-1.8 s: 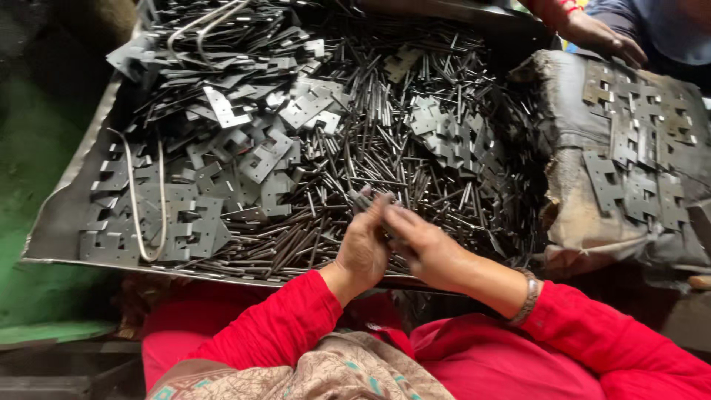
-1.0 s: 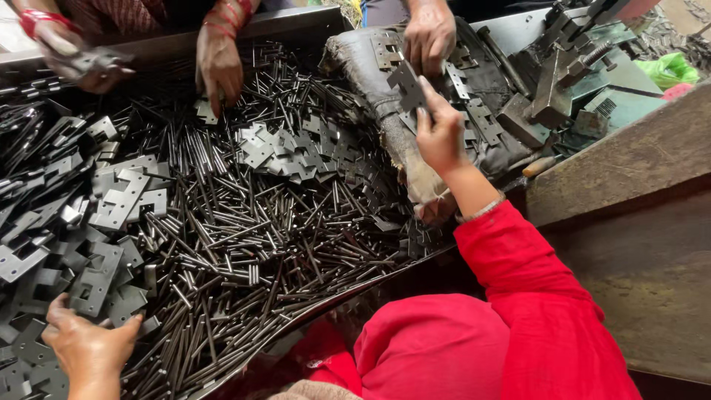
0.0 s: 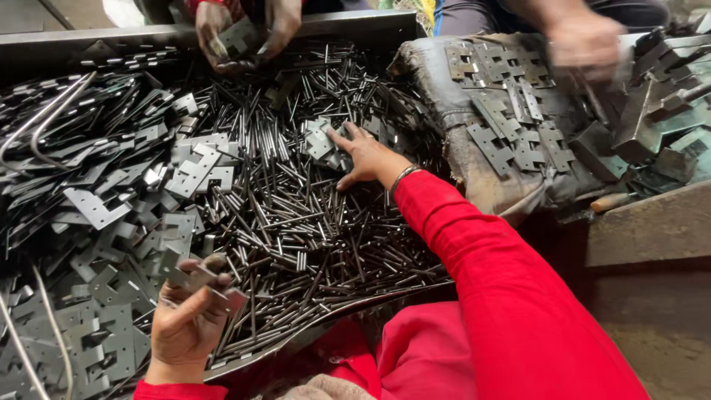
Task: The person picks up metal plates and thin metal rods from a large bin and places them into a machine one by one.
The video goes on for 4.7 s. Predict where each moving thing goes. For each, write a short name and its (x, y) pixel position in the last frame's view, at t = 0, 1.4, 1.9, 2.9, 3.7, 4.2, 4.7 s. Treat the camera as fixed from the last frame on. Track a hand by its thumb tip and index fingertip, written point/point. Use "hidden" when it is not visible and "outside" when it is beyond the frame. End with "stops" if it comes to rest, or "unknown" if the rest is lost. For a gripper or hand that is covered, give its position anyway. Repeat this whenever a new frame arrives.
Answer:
notched steel hinge plate: (206, 284) (251, 233) (235, 216) (258, 269) (484, 105) hidden hidden
notched steel hinge plate: hidden (336, 228) (350, 200) (308, 213) (487, 105) hidden hidden
notched steel hinge plate: hidden hidden hidden hidden (173, 243) (179, 240) (131, 273)
left hand: (206, 292)/(193, 264) (251, 242)/(245, 230) (237, 234)/(223, 228) (236, 250)/(249, 236) (189, 279)/(177, 245) (191, 271)/(193, 245) (86, 254)/(82, 244)
right hand: (342, 188)/(326, 128) (350, 242)/(314, 229) (361, 188)/(354, 167) (330, 235)/(319, 209) (473, 118)/(473, 98) (432, 126)/(435, 108) (338, 252)/(307, 208)

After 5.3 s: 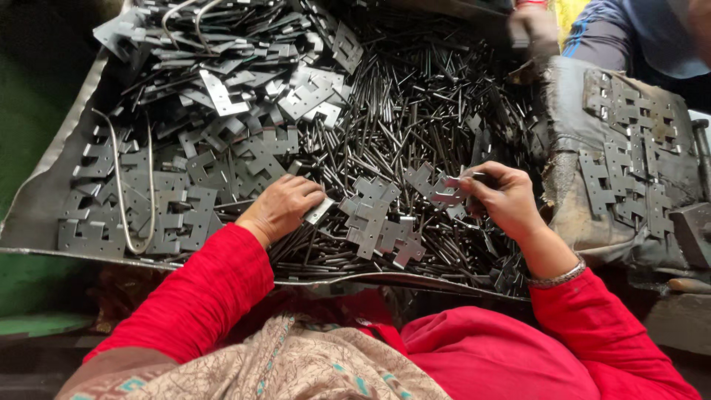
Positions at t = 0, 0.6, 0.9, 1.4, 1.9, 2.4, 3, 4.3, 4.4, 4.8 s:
notched steel hinge plate: (317, 209) (371, 215) (430, 179) (635, 153) hidden hidden hidden hidden hidden hidden
notched steel hinge plate: (449, 190) (378, 218) (439, 197) (650, 158) hidden hidden hidden hidden hidden hidden
notched steel hinge plate: hidden hidden hidden (266, 192) (311, 175) (271, 161) (326, 183) (609, 163) (638, 161) (638, 161)
notched steel hinge plate: hidden hidden hidden hidden hidden (392, 218) (432, 200) (615, 167) (628, 164) (628, 164)
notched steel hinge plate: hidden hidden hidden hidden hidden hidden hidden hidden (289, 150) (280, 107)
left hand: (312, 203)/(320, 194) (337, 178)/(363, 179) (329, 210)/(327, 182) (249, 200)/(249, 192) (310, 178)/(303, 174) (281, 182)/(279, 127) (330, 182)/(329, 175) (294, 188)/(291, 154) (302, 184)/(303, 163) (278, 130)/(278, 113)
right hand: (464, 181)/(462, 180) (382, 233)/(375, 194) (451, 198)/(436, 171) (633, 172)/(651, 143) (386, 251)/(354, 209) (399, 222)/(398, 207) (443, 206)/(439, 183) (577, 156)/(583, 140) (510, 155)/(515, 137) (393, 194)/(360, 165)

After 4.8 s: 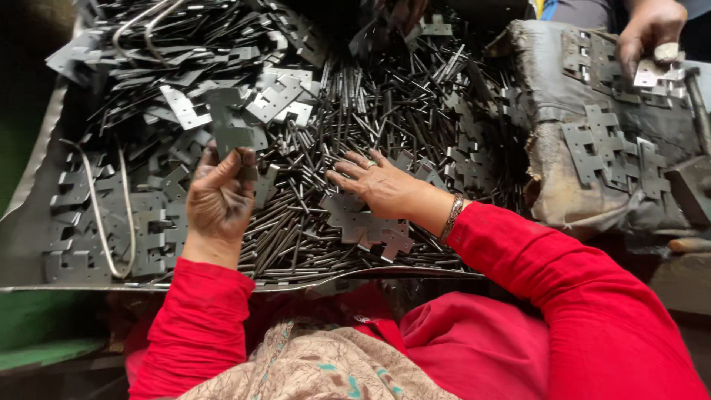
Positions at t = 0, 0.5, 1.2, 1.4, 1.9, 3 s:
notched steel hinge plate: (231, 128) (307, 212) (344, 211) (349, 196) (619, 111) hidden
notched steel hinge plate: hidden (378, 162) (349, 215) (355, 203) (623, 115) hidden
notched steel hinge plate: hidden hidden hidden hidden (253, 184) (219, 190)
notched steel hinge plate: hidden hidden hidden hidden (347, 202) (390, 169)
left hand: (232, 152)/(231, 133) (300, 197)/(308, 191) (322, 189)/(351, 186) (330, 191)/(350, 186) (268, 196)/(246, 174) (218, 197)/(224, 179)
right hand: (370, 196)/(331, 172) (396, 153)/(391, 143) (354, 227)/(341, 171) (369, 216)/(350, 172) (604, 137)/(620, 101) (405, 165)/(399, 154)

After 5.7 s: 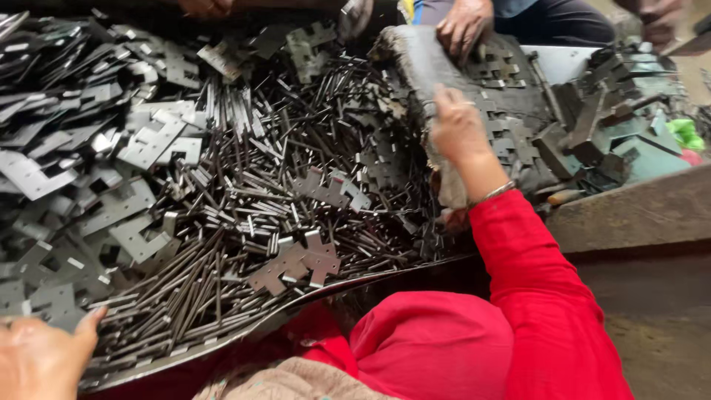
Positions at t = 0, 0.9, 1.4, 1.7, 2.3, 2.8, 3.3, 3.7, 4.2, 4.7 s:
notched steel hinge plate: hidden (52, 292) (222, 229) (179, 203) (238, 256) (399, 116) hidden hidden hidden hidden
notched steel hinge plate: (322, 187) (324, 189) (334, 201) (367, 171) (235, 268) (407, 135) hidden hidden hidden hidden
notched steel hinge plate: hidden hidden hidden hidden hidden hidden (109, 290) (95, 219) (202, 272) (221, 271)
notched steel hinge plate: (278, 269) (278, 269) (278, 269) (278, 269) (278, 269) (278, 269) (278, 269) (261, 271) (275, 272) (304, 217)
left hand: (101, 307)/(36, 332) (80, 258)/(79, 243) (206, 238)/(209, 228) (191, 210)/(182, 193) (207, 242)/(243, 237) (133, 306)/(75, 284) (116, 297)/(115, 281) (98, 259)/(75, 229) (203, 286)/(185, 275) (212, 285)/(209, 266)
right hand: (436, 122)/(432, 94) (335, 187)/(326, 175) (348, 184)/(339, 161) (375, 141)/(369, 142) (259, 267)/(225, 228) (411, 138)/(402, 120) (385, 145)/(392, 122) (300, 268)/(264, 245) (298, 270)/(281, 247) (329, 226)/(311, 209)

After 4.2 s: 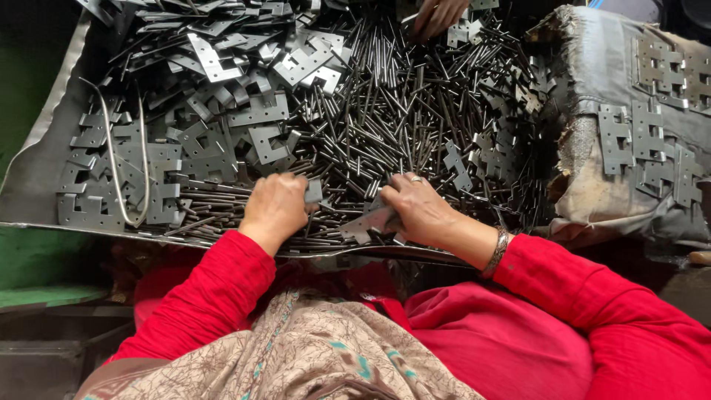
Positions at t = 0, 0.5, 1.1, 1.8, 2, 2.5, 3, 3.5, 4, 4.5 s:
notched steel hinge plate: (312, 193) (327, 199) (359, 210) (470, 141) (548, 106) (625, 138) hidden hidden hidden hidden
notched steel hinge plate: (370, 221) (418, 181) (368, 213) (477, 151) (552, 117) (628, 146) hidden hidden hidden hidden
notched steel hinge plate: hidden hidden hidden hidden (195, 148) (247, 174) (209, 127) (334, 191) (270, 187) (354, 214)
notched steel hinge plate: hidden hidden hidden hidden hidden hidden hidden (383, 202) (412, 190) (434, 166)
left hand: (309, 205)/(298, 190) (316, 208)/(320, 191) (329, 186)/(375, 191) (203, 158)/(162, 145) (211, 150)/(200, 157) (249, 177)/(230, 161) (207, 112)/(201, 84) (327, 213)/(330, 176) (275, 168)/(287, 156) (351, 200)/(365, 184)
right hand: (391, 228)/(385, 201) (440, 199)/(427, 176) (389, 231)/(362, 219) (492, 160)/(479, 135) (559, 133)/(569, 106) (627, 163)/(648, 122) (495, 160)/(501, 135) (402, 217)/(389, 197) (423, 200)/(413, 176) (426, 181)/(411, 157)

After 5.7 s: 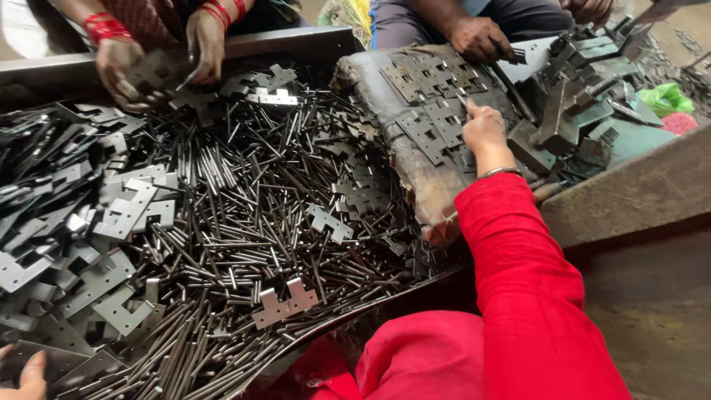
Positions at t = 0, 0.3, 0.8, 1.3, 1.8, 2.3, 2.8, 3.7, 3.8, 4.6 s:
notched steel hinge plate: (44, 364) (41, 369) (79, 334) (213, 293) (159, 296) (247, 255) (307, 186) (474, 95) (467, 85) hidden
notched steel hinge plate: (286, 304) (286, 304) (257, 297) (271, 254) (275, 224) (264, 258) (322, 196) (482, 97) (473, 90) hidden
notched steel hinge plate: (330, 223) (330, 223) (330, 223) (330, 223) (330, 223) (330, 223) (330, 223) (330, 223) (330, 223) (310, 205)
left hand: (46, 351)/(21, 350) (68, 340)/(58, 336) (19, 321)/(55, 287) (208, 315)/(205, 303) (157, 274)/(166, 263) (231, 285)/(212, 263) (224, 319)/(168, 266) (175, 330)/(161, 301) (178, 321)/(167, 300) (206, 314)/(198, 304)
right hand: (469, 114)/(469, 100) (421, 111)/(427, 100) (287, 308)/(253, 283) (293, 258)/(272, 246) (286, 234)/(272, 204) (275, 254)/(252, 232) (338, 191)/(323, 169) (489, 104)/(489, 101) (479, 98)/(482, 92) (317, 217)/(309, 189)

